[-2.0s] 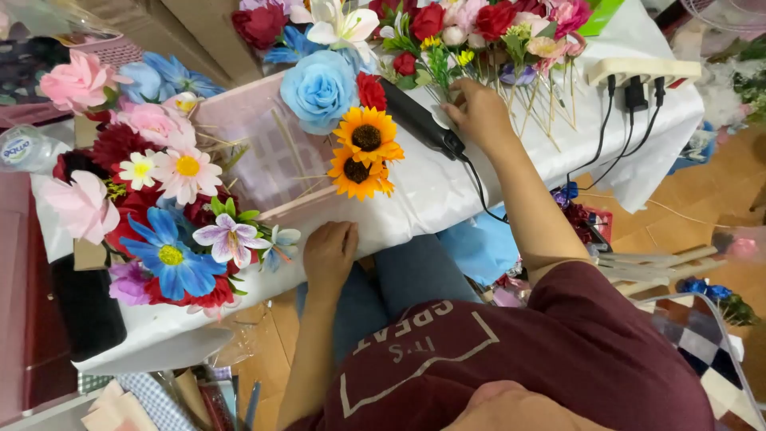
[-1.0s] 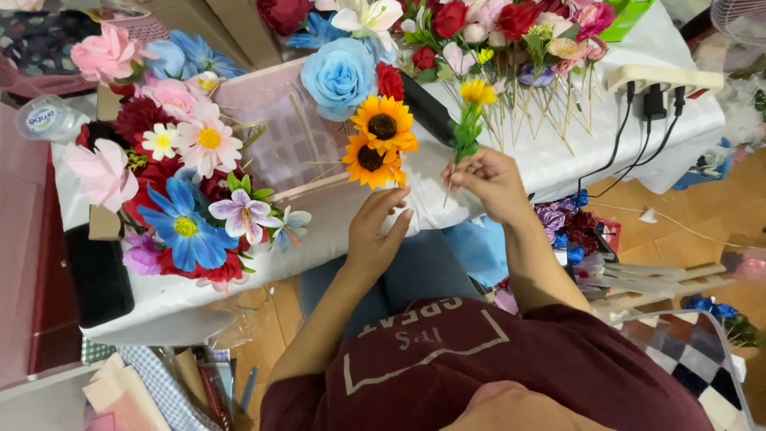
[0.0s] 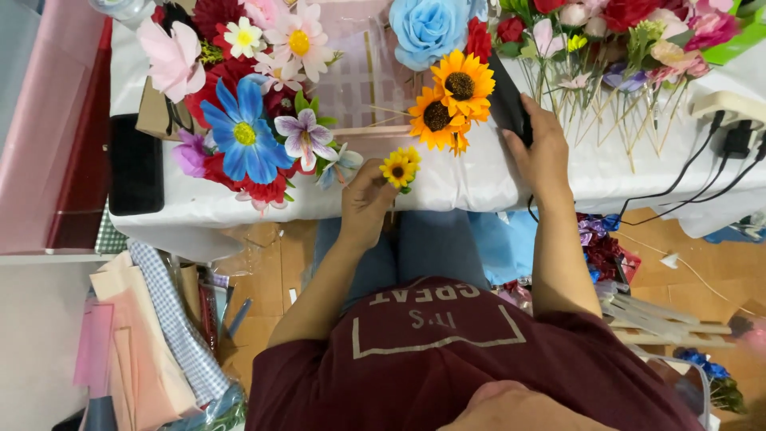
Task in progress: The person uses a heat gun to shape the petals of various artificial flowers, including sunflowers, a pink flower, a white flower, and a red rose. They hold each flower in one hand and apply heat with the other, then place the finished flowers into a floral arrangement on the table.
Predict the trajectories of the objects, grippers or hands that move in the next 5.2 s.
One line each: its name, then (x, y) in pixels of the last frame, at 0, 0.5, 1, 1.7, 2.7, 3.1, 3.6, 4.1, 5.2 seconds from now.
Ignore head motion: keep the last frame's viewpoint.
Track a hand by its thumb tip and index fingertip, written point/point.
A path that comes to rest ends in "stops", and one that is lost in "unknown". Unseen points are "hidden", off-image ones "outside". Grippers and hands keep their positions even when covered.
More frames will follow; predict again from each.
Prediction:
small yellow sunflower sprig: (400, 171) (393, 177) (384, 175) (376, 174) (393, 178) (396, 176) (389, 171) (385, 167) (383, 164)
black heat gun with red nozzle: (506, 99) (580, 132) (510, 195) (510, 204) (521, 193) (523, 187) (533, 186) (522, 212) (521, 216)
left hand: (394, 178)/(399, 167) (381, 183)/(392, 169) (383, 180)/(380, 172) (396, 180)/(386, 178) (409, 185)/(396, 178) (409, 182)/(397, 175) (400, 178)/(390, 172) (398, 173)/(388, 168) (395, 168)/(386, 165)
right hand: (505, 130)/(525, 92) (602, 203)/(612, 158) (556, 237)/(563, 190) (559, 244)/(561, 199) (567, 234)/(573, 188) (568, 231)/(577, 185) (579, 227)/(591, 185) (569, 249)/(574, 207) (566, 254)/(567, 214)

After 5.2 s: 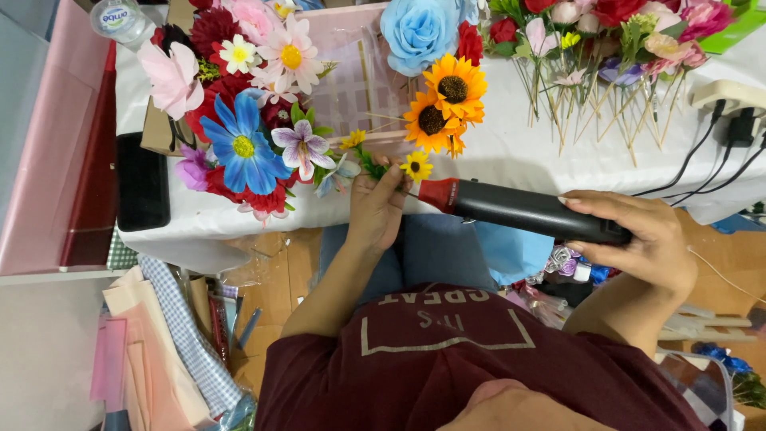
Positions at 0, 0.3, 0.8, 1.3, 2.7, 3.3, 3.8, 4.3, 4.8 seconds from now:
small yellow sunflower sprig: (383, 165) (384, 166) (411, 177) (410, 175) (424, 188) (426, 190) (409, 178) stops
black heat gun with red nozzle: (524, 211) (522, 202) (544, 203) (530, 209) (548, 192) (529, 191) (540, 203) (532, 211) (521, 215)
left hand: (396, 168)/(386, 166) (400, 168)/(390, 166) (406, 183)/(426, 168) (408, 186)/(414, 184) (408, 190)/(415, 180) (414, 191)/(419, 180) (403, 181)/(402, 172) stops
right hand: (572, 247)/(570, 206) (570, 240)/(572, 196) (591, 243)/(602, 199) (576, 247)/(580, 205) (597, 233)/(604, 188) (580, 229)/(584, 185) (589, 242)/(592, 199) (580, 250)/(582, 204) (571, 252)/(568, 211)

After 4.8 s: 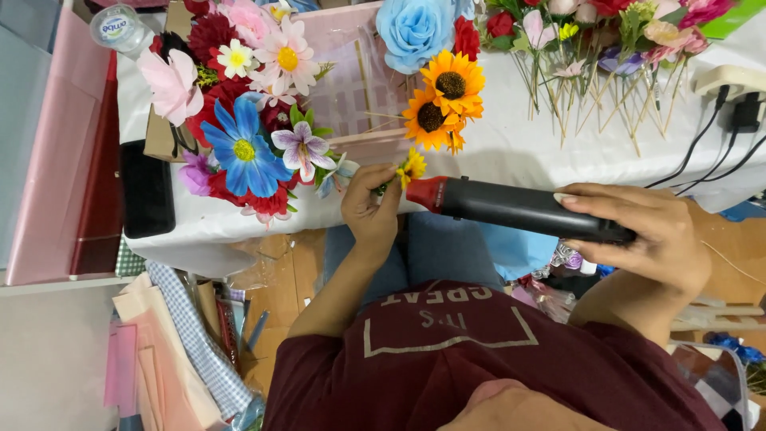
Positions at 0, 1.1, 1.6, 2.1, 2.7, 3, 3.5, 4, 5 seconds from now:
small yellow sunflower sprig: (407, 171) (417, 185) (421, 187) (420, 192) (420, 193) (420, 193) (404, 173) (407, 168) (411, 168)
black heat gun with red nozzle: (521, 210) (523, 185) (528, 186) (529, 192) (527, 192) (527, 192) (525, 194) (535, 190) (528, 201)
left hand: (396, 178)/(395, 171) (407, 187)/(410, 181) (410, 188)/(416, 179) (412, 190)/(421, 180) (413, 190)/(421, 181) (414, 191)/(422, 181) (399, 181)/(403, 173) stops
right hand: (572, 245)/(567, 204) (573, 224)/(575, 180) (579, 226)/(581, 180) (582, 228)/(579, 184) (580, 229)/(574, 182) (580, 228)/(574, 182) (576, 229)/(577, 186) (580, 227)/(588, 183) (580, 239)/(580, 196)

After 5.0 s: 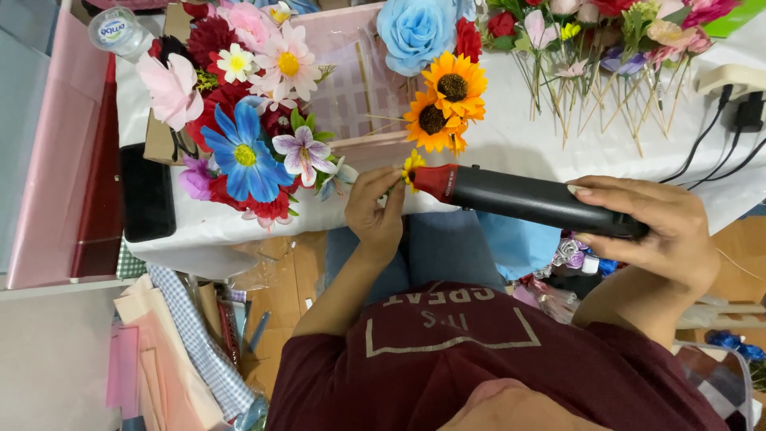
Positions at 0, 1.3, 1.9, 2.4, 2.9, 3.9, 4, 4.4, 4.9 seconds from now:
small yellow sunflower sprig: (410, 169) (403, 164) (394, 163) (383, 172) (383, 174) (380, 179) (381, 180) (386, 173) (392, 168)
black heat gun with red nozzle: (529, 201) (560, 181) (528, 195) (526, 197) (530, 195) (522, 197) (521, 197) (539, 187) (534, 168)
left hand: (399, 181)/(398, 172) (393, 175)/(391, 165) (396, 173)/(383, 159) (397, 172)/(385, 167) (397, 170)/(386, 170) (400, 171)/(390, 175) (402, 170)/(391, 177) (406, 170)/(395, 173) (408, 172)/(398, 169)
right hand: (581, 239)/(582, 196) (604, 225)/(621, 182) (573, 234)/(578, 193) (572, 236)/(575, 194) (574, 236)/(580, 192) (566, 235)/(572, 195) (563, 234)/(569, 195) (584, 231)/(594, 185) (575, 210)/(590, 169)

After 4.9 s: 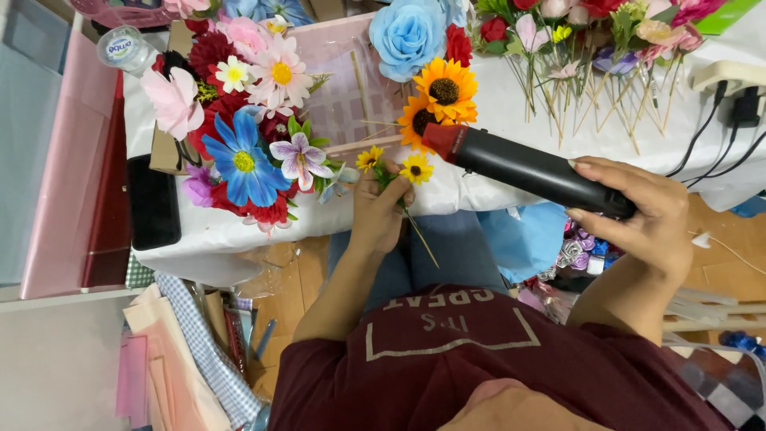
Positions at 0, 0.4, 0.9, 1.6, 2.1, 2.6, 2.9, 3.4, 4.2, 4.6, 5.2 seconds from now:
small yellow sunflower sprig: (390, 174) (388, 171) (401, 171) (411, 172) (400, 158) (411, 158) (410, 156) (408, 159) (395, 145) (404, 171) (422, 182)
black heat gun with red nozzle: (528, 170) (530, 193) (546, 196) (532, 203) (531, 185) (516, 187) (514, 191) (522, 174) (520, 154) (515, 178) (522, 210)
left hand: (406, 177)/(396, 174) (404, 174)/(395, 172) (412, 174)/(409, 167) (409, 179)/(420, 180) (402, 173)/(397, 148) (411, 184)/(391, 144) (408, 181)/(388, 141) (404, 182)/(387, 146) (389, 168)/(371, 136) (407, 194)/(393, 167) (424, 209)/(404, 173)
right hand: (570, 210)/(583, 169) (575, 232)/(581, 191) (589, 234)/(595, 192) (579, 242)/(584, 200) (574, 223)/(588, 183) (557, 222)/(568, 183) (558, 228)/(566, 188) (560, 215)/(574, 177) (563, 199)/(579, 154) (560, 215)/(569, 177) (561, 243)/(571, 203)

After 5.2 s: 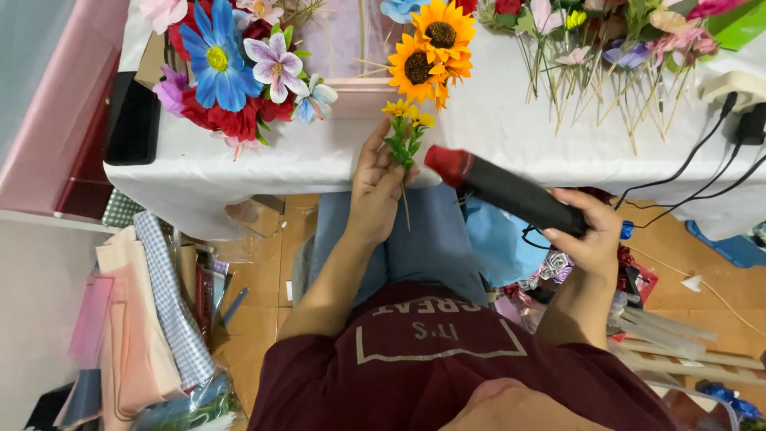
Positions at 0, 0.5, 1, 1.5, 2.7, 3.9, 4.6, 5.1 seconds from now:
small yellow sunflower sprig: (405, 135) (381, 162) (377, 170) (374, 167) (376, 167) (376, 174) (369, 178) (368, 180)
black heat gun with red nozzle: (505, 192) (484, 204) (490, 211) (481, 210) (488, 210) (475, 207) (480, 217) (479, 222)
left hand: (402, 165)/(387, 122) (394, 174)/(390, 149) (382, 183)/(381, 172) (373, 186)/(370, 170) (382, 177)/(386, 154) (388, 190)/(383, 166) (378, 190)/(380, 187) (378, 190)/(381, 189)
right hand: (538, 231)/(555, 190) (509, 243)/(527, 208) (514, 257)/(537, 220) (506, 253)/(527, 218) (514, 252)/(535, 218) (500, 248)/(521, 219) (504, 257)/(525, 226) (505, 263)/(524, 232)

